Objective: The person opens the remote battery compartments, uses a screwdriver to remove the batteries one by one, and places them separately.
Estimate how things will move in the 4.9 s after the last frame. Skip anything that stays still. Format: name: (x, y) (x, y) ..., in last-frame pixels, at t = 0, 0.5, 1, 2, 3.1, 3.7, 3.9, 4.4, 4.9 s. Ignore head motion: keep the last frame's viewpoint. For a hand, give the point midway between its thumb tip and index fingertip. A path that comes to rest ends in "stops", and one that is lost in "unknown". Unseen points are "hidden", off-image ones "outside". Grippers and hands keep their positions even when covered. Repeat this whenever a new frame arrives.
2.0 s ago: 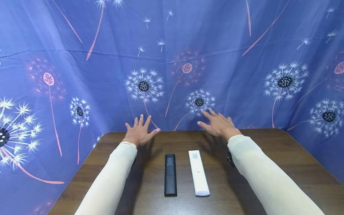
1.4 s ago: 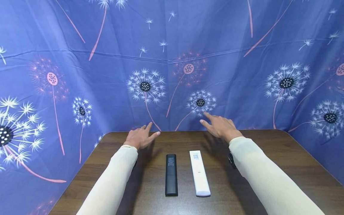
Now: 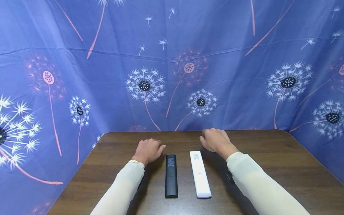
left hand: (165, 147) (168, 149) (173, 150) (189, 159) (199, 170) (202, 171) stops
right hand: (207, 139) (206, 141) (207, 148) (208, 160) (213, 163) stops

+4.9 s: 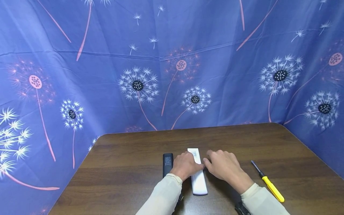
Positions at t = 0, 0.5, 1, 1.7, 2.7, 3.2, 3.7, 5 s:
white battery cover: (198, 180) (196, 180) (197, 179) (200, 181) (203, 181) (203, 182) (202, 183) (203, 185)
left hand: (200, 167) (201, 167) (195, 159) (195, 160) (200, 160) (200, 158) (200, 156) (197, 154)
right hand: (211, 160) (211, 161) (211, 163) (208, 170) (204, 173) stops

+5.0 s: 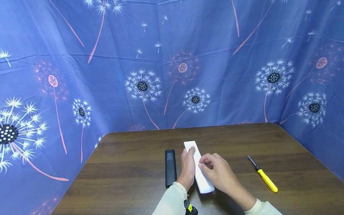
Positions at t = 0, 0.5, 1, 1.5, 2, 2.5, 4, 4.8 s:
right hand: (203, 166) (202, 169) (202, 170) (202, 171) stops

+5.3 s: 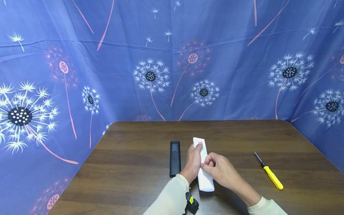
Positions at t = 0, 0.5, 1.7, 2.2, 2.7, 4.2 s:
white battery cover: (205, 174) (206, 174) (204, 170) (205, 170) (205, 169) (233, 181)
right hand: (208, 168) (209, 167) (206, 164) (206, 164) (206, 163) (231, 171)

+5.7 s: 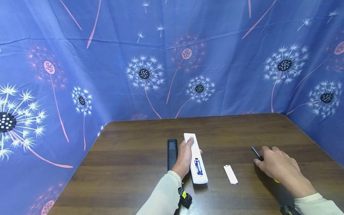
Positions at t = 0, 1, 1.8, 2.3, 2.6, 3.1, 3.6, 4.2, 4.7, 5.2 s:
yellow-handled screwdriver: (266, 164) (265, 164) (262, 163) (257, 162) (252, 163) (235, 170) (229, 175) stops
right hand: (264, 159) (266, 166) (265, 161) (259, 162) (253, 163) (234, 173) (224, 179) (219, 179) stops

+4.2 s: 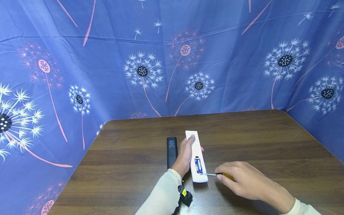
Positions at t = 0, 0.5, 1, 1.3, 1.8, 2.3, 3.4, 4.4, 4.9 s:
yellow-handled screwdriver: (226, 176) (226, 175) (226, 175) (226, 175) (225, 174) (224, 172) (224, 172) (229, 170) (233, 169)
right hand: (219, 177) (219, 176) (219, 177) (218, 178) (219, 178) (218, 177) (219, 176) (223, 172) (227, 171)

